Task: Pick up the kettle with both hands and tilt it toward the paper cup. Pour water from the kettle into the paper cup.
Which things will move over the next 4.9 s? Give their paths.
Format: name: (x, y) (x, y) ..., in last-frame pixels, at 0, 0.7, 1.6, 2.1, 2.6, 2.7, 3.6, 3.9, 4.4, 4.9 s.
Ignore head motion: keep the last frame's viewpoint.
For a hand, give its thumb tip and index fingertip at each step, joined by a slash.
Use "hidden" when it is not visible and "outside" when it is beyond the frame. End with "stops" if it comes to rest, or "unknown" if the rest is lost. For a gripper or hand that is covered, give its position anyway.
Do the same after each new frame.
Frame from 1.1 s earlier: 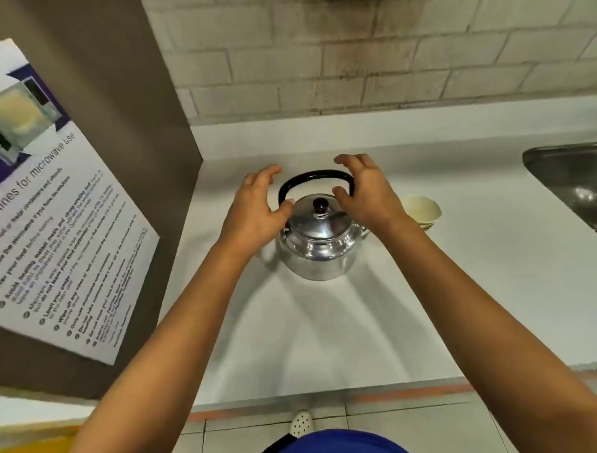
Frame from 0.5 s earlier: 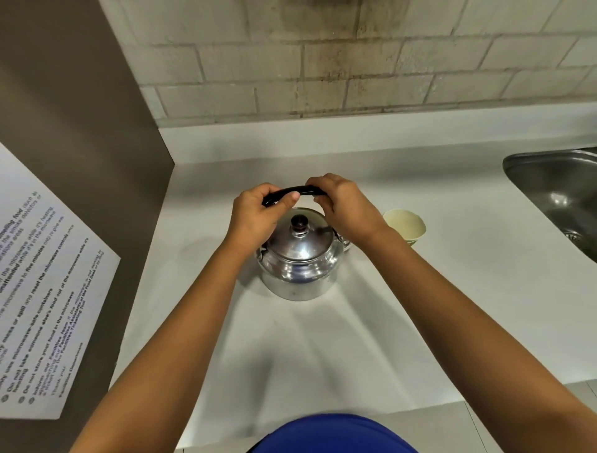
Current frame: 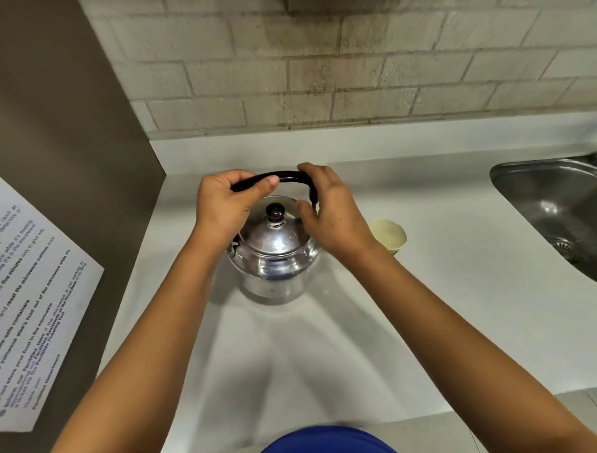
silver kettle with black handle: (274, 247) (306, 233) (315, 226) (316, 222) (316, 220) stops
left hand: (276, 175)/(268, 182) (320, 163)/(311, 164) (367, 164)/(349, 163) (382, 164)/(360, 163) (387, 163)/(366, 160) (386, 164)/(366, 160) (394, 163)/(369, 158) (395, 162)/(372, 158) stops
right hand: (301, 204)/(303, 166) (315, 261)/(339, 226) (318, 258)/(339, 229) (318, 255)/(343, 228) (315, 252)/(335, 228) stops

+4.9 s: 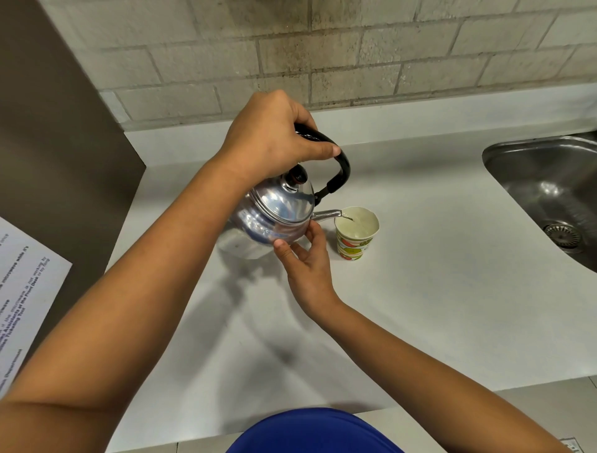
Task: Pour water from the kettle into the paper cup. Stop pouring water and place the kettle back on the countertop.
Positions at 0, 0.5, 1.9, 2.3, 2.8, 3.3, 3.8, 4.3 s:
silver kettle with black handle: (271, 207) (271, 207) (260, 220) (248, 226) (237, 239) (238, 247) (243, 246) (243, 247)
left hand: (347, 148)/(326, 141) (349, 148)/(329, 141) (284, 139)/(274, 141) (247, 142)/(238, 141) (228, 169)/(222, 167) (233, 186)/(227, 182) (235, 189)/(232, 187) (236, 192)/(232, 188)
right hand: (274, 241)/(299, 215) (274, 241)/(299, 216) (293, 203)/(315, 163) (275, 154)/(260, 128) (258, 176)/(239, 154) (259, 190)/(242, 171) (262, 193)/(246, 176) (260, 194)/(247, 177)

